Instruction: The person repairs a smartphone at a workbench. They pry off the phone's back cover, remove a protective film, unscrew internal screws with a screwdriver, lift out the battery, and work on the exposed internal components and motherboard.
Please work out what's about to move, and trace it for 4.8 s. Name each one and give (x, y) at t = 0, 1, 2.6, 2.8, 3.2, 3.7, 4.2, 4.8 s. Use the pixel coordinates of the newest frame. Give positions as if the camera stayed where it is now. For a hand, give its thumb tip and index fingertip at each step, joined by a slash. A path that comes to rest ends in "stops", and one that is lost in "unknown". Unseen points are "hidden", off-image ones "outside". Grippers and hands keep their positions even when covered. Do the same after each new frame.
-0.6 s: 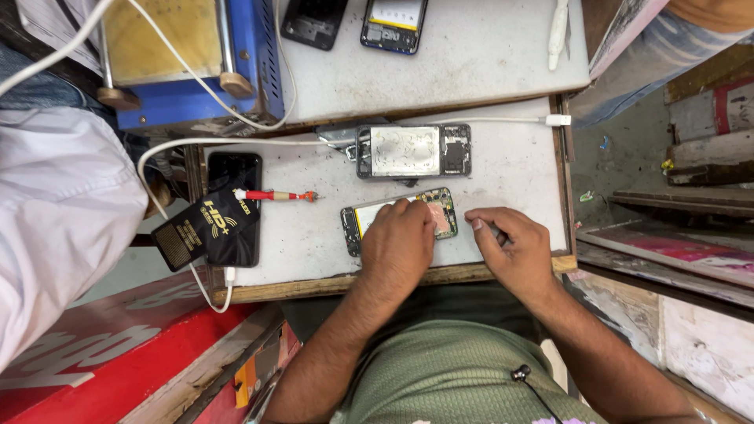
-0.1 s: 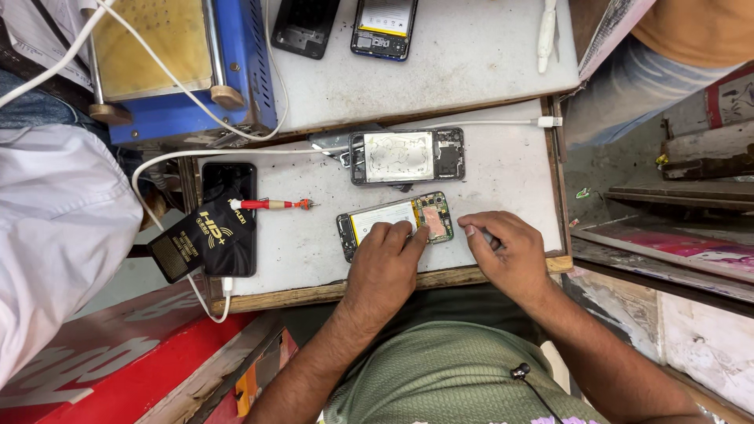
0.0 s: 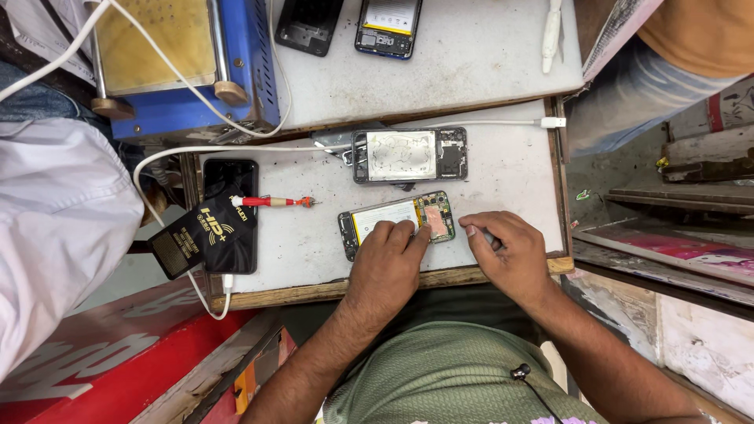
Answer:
replacement phone screen with green backing and orange flex cable: hidden hidden hidden hidden hidden outside (408, 263) (376, 274)
left hand: (411, 255)/(425, 227) (417, 220)/(417, 209) (376, 83)/(365, 60) unknown
right hand: (471, 229)/(465, 219) (466, 227)/(460, 216) (432, 251)/(424, 226) (428, 255)/(419, 230) (437, 239)/(432, 226) (448, 229)/(440, 221) (423, 232)/(398, 231) (460, 202)/(415, 213)

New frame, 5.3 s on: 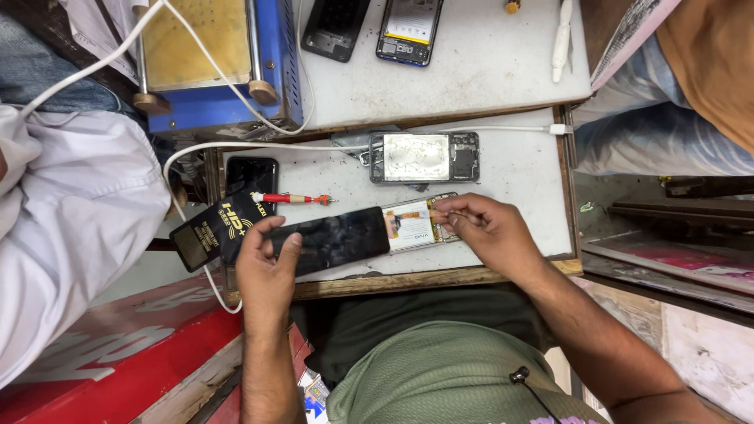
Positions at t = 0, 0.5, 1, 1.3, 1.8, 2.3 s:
replacement phone screen with green backing and orange flex cable: (326, 241) (311, 236) stops
left hand: (299, 239)/(284, 221) (279, 225)/(257, 207) (410, 218)/(414, 209) (408, 224)/(419, 212) (409, 228)/(421, 217) (408, 223)/(423, 210)
right hand: (449, 220)/(438, 209) (439, 221)/(435, 211) (450, 229)/(446, 204) (431, 258)/(429, 220) (463, 239)/(455, 227) (437, 251)/(435, 225)

